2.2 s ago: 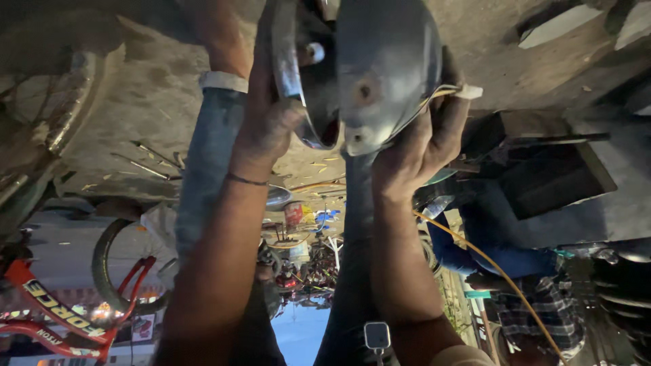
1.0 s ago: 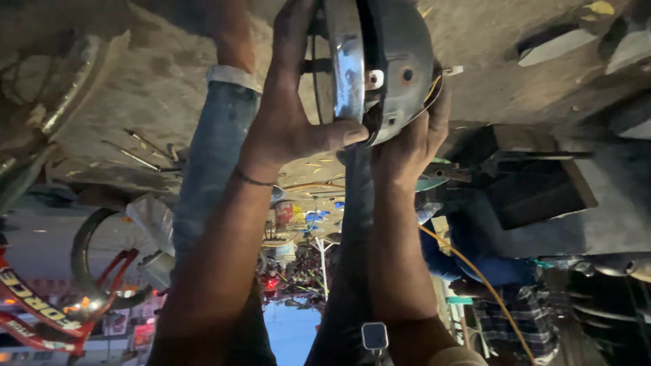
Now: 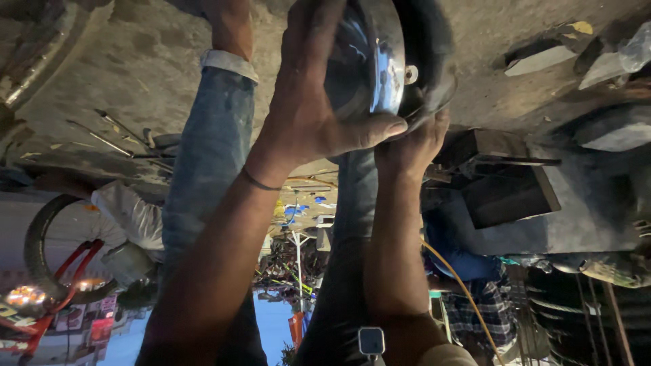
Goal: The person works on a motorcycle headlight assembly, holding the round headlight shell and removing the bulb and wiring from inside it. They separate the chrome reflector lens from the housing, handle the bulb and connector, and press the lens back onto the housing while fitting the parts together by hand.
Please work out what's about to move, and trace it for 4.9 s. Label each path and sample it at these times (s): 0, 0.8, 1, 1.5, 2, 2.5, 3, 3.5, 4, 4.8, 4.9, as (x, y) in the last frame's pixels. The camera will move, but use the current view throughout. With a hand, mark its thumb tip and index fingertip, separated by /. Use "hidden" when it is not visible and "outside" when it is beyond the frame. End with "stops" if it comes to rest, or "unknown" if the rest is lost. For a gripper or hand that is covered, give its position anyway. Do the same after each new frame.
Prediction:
black headlight housing shell: (429, 61) (428, 65) (420, 69) (366, 67) (387, 73) (383, 73) (385, 76) (390, 79) (385, 80) (392, 75) (388, 76)
chrome-rimmed headlight reflector lens with wiring: (368, 61) (374, 67) (366, 69) (312, 75) (328, 76) (339, 73) (340, 74) (339, 77) (335, 77) (342, 78) (342, 77)
left hand: (400, 129)/outside (393, 130)/(338, 5) (386, 136)/(340, 5) (316, 71)/(304, 7) (342, 77)/outside (365, 98)/(326, 1) (362, 104)/(328, 10) (359, 115)/(334, 10) (360, 109)/(338, 10) (362, 97)/(333, 16) (365, 99)/(334, 19)
right hand: (390, 96)/(420, 75) (400, 100)/(419, 78) (405, 104)/(423, 79) (392, 95)/(413, 52) (402, 89)/(413, 57) (397, 88)/(404, 56) (409, 94)/(410, 58) (413, 95)/(422, 57) (408, 95)/(422, 54) (405, 93)/(414, 58) (401, 90)/(414, 54)

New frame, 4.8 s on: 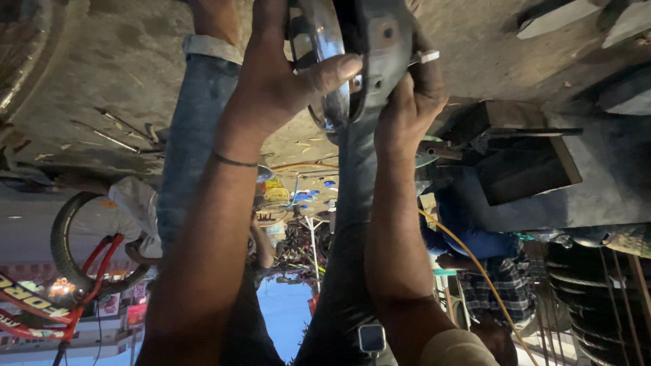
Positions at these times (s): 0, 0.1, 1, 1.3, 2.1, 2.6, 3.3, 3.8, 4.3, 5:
black headlight housing shell: (384, 49) (380, 49) (345, 38) (352, 48) (309, 67) (314, 71) (311, 51) (295, 51) (256, 41) (233, 48)
chrome-rimmed headlight reflector lens with wiring: (325, 56) (325, 55) (314, 67) (346, 103) (350, 70) (360, 68) (371, 54) (379, 56) (369, 50) (379, 51)
left hand: (347, 75)/outside (351, 78)/outside (261, 38)/outside (281, 28)/(317, 9) (316, 28)/(316, 11) (323, 39)/(309, 0) (318, 63)/outside (294, 99)/outside (255, 63)/outside (211, 26)/outside
right hand: (400, 68)/(407, 27) (395, 64)/(407, 22) (351, 116)/(400, 27) (451, 101)/(430, 38) (377, 72)/(365, 29) (378, 88)/(352, 54) (342, 108)/(340, 55) (362, 115)/(357, 61) (396, 97)/(378, 55) (413, 88)/(396, 47)

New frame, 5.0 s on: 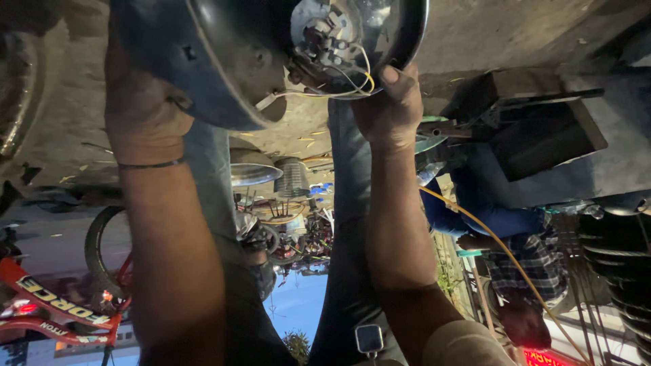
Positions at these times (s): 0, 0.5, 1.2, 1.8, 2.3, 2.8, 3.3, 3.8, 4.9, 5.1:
black headlight housing shell: (203, 56) (194, 46) (254, 98) outside hidden hidden outside outside outside outside
chrome-rimmed headlight reflector lens with wiring: (351, 39) (367, 17) (503, 86) outside hidden hidden hidden hidden outside outside
left hand: (177, 37)/(158, 6) (190, 61)/outside (199, 91)/(178, 49) outside unknown
right hand: (390, 73)/(370, 32) (394, 82)/(402, 17) (508, 193)/(537, 112) outside outside unknown

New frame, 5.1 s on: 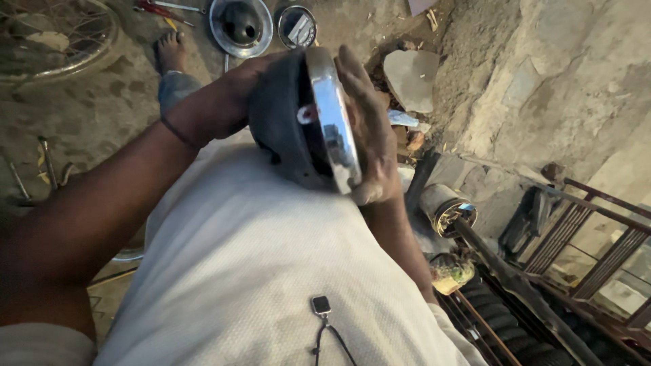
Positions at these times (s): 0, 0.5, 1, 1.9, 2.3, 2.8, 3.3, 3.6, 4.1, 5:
black headlight housing shell: (285, 120) (333, 134) (345, 134) (259, 112) (216, 91) (118, 128) (40, 165) (44, 171) outside outside
chrome-rimmed headlight reflector lens with wiring: (333, 120) (395, 138) (405, 146) (389, 96) (336, 89) (188, 118) (129, 191) (86, 227) (44, 278) (73, 268)
left hand: (286, 87)/(313, 64) (328, 86)/(317, 93) (316, 174)/(313, 140) (243, 115)/(231, 113) (188, 114)/(189, 103) (98, 145)/(87, 99) (16, 186)/(12, 179) (3, 189)/(9, 178) outside outside
right hand: (360, 203)/(352, 76) (357, 201)/(353, 80) (376, 177)/(372, 97) (408, 131)/(419, 94) (375, 123)/(368, 74) (217, 174)/(235, 107) (178, 213)/(139, 119) (93, 236)/(77, 116) (57, 315)/(56, 189) (47, 285)/(113, 191)

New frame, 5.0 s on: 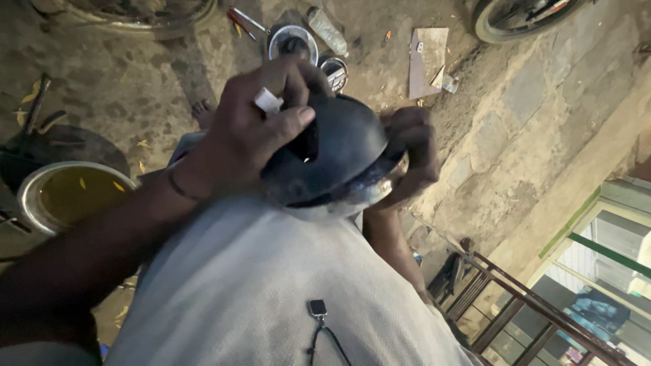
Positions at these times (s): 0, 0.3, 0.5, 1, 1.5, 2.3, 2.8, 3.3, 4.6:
black headlight housing shell: (331, 145) (319, 137) (315, 130) (309, 136) (287, 153) (246, 92) (277, 117) (295, 121) (267, 132)
chrome-rimmed headlight reflector lens with wiring: (358, 189) (348, 182) (323, 186) (324, 183) (298, 201) (291, 113) (315, 119) (335, 124) (309, 137)
left hand: (306, 117)/(300, 105) (296, 111)/(329, 84) (292, 99)/(324, 72) (280, 116)/(318, 89) (261, 129)/(280, 117) (249, 79)/(256, 64) (282, 123)/(294, 50) (291, 165)/(321, 54) (249, 184)/(297, 63)
right hand: (435, 183)/(389, 148) (419, 146)/(384, 143) (401, 138)/(370, 144) (388, 176)/(380, 143) (322, 186)/(350, 154) (296, 150)/(336, 74) (302, 192)/(341, 73) (323, 196)/(349, 79) (292, 222)/(321, 106)

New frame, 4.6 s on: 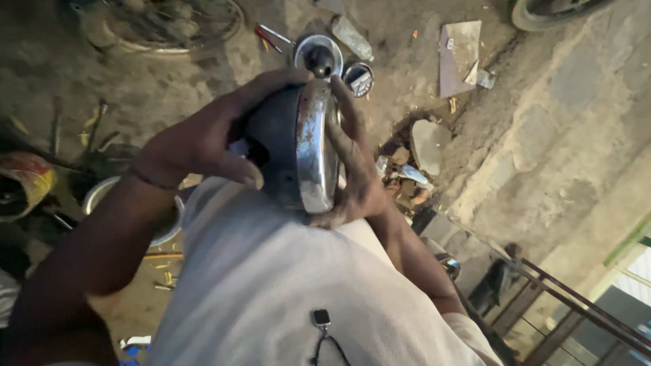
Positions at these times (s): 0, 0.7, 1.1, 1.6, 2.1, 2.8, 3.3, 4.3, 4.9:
black headlight housing shell: (275, 144) (267, 93) (305, 131) (325, 150) (375, 119) (343, 153) (208, 269) (91, 327) (98, 310)
chrome-rimmed headlight reflector lens with wiring: (317, 147) (290, 156) (296, 171) (320, 207) (384, 161) (370, 140) (227, 237) (67, 319) (76, 299)
left hand: (259, 195)/(302, 76) (268, 155)/(282, 74) (294, 199)/(310, 109) (326, 225)/(345, 165) (392, 173)/(373, 116) (350, 178)/(326, 157) (255, 315)/(128, 253) (97, 350)/outside (104, 336)/outside
right hand: (305, 230)/(326, 117) (328, 164)/(322, 119) (302, 197)/(347, 109) (315, 194)/(373, 126) (391, 165)/(420, 87) (388, 197)/(355, 72) (303, 260)/(162, 172) (161, 296)/outside (180, 277)/outside

